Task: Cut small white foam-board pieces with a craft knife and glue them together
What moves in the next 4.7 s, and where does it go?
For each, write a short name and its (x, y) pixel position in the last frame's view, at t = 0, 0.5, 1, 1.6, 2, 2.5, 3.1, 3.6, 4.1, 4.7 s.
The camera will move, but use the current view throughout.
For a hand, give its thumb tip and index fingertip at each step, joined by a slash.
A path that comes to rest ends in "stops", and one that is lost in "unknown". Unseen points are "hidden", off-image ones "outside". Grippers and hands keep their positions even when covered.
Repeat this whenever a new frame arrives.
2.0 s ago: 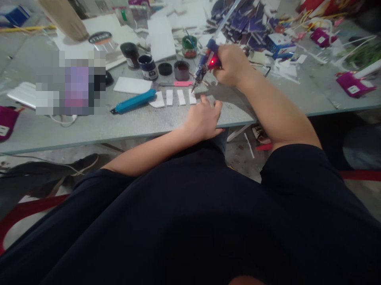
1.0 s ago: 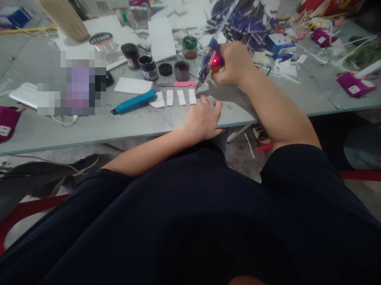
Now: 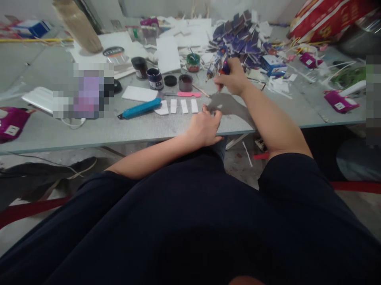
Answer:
blue hot glue gun: (221, 67) (232, 59) (237, 54) (231, 55) (220, 64) (226, 60) (227, 56) (225, 69) (218, 84) (212, 79)
left hand: (219, 138)/(216, 113) (222, 134)/(216, 116) (213, 88)/(213, 85) (223, 126)/(220, 128) (222, 128)/(222, 129) (231, 127)/(232, 130) (234, 76)/(236, 85) (237, 140)/(242, 133) (242, 142)/(244, 143) (184, 83)/(181, 86)
right hand: (209, 81)/(218, 79) (221, 64)/(216, 65) (223, 54)/(219, 61) (207, 65)/(221, 68) (202, 79)/(215, 76) (213, 69)/(217, 63) (225, 60)/(227, 53) (225, 73)/(225, 71) (223, 80)/(220, 67) (201, 107)/(207, 99)

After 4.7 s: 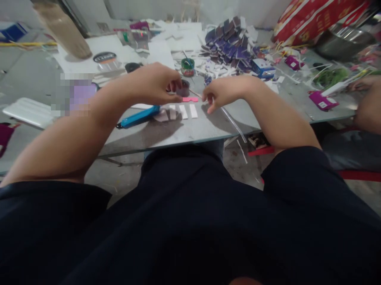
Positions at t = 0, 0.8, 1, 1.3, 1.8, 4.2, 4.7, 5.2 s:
left hand: (183, 90)/(179, 91) (190, 116)/(194, 98) (189, 116)/(193, 98) (188, 116)/(192, 98) (190, 108)/(193, 98) (176, 110)/(176, 115) (173, 110)/(172, 112) (161, 87)/(160, 86)
right hand: (199, 111)/(203, 103) (198, 110)/(200, 111) (198, 109)/(201, 111) (199, 109)/(199, 112) (207, 85)/(209, 86) unknown

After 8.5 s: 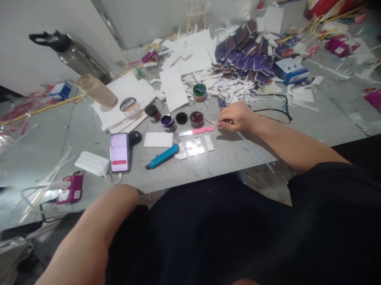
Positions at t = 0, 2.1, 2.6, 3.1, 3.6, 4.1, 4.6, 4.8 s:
black oval case: (135, 138) (135, 138) (135, 138) (134, 138) (127, 122) (197, 176) (208, 196) (207, 194)
right hand: (213, 126)/(221, 126) (211, 120)/(218, 123) (211, 121)/(221, 123) (212, 119)/(220, 121) (214, 118)/(222, 121) (220, 158)/(217, 147) (203, 207)/(207, 190) (206, 204)/(207, 191)

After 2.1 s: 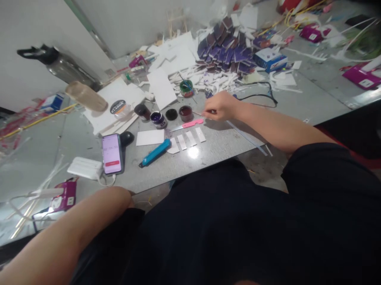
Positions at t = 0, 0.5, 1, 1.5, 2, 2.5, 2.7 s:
black oval case: (126, 139) (126, 139) (126, 139) (118, 123) (189, 164) (202, 184) (201, 183)
right hand: (201, 114)/(209, 116) (202, 114)/(212, 116) (202, 113)/(211, 115) (203, 112)/(212, 114) (212, 148)/(209, 138) (199, 197)/(202, 181) (202, 195)/(203, 182)

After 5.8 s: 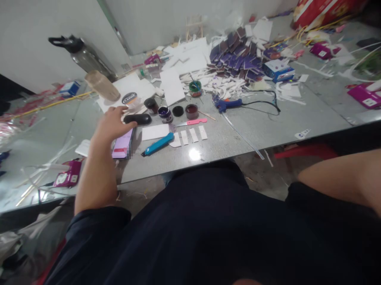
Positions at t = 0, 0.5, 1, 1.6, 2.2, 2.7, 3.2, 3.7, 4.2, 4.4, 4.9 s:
left hand: (137, 122)/(127, 110) (141, 133)/(117, 119) (147, 127)/(134, 110) (141, 125)/(120, 118) (201, 141)/(199, 126) stops

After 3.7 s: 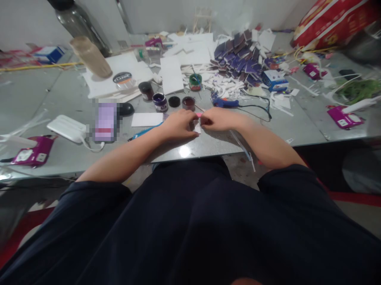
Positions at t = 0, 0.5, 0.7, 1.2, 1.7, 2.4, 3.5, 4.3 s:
left hand: (195, 134)/(196, 122) (195, 133)/(196, 121) (195, 134)/(196, 121) (195, 134)/(195, 123) (194, 134)/(196, 123) (193, 131)/(195, 120) (111, 114)/(103, 108) (100, 120)/(92, 109)

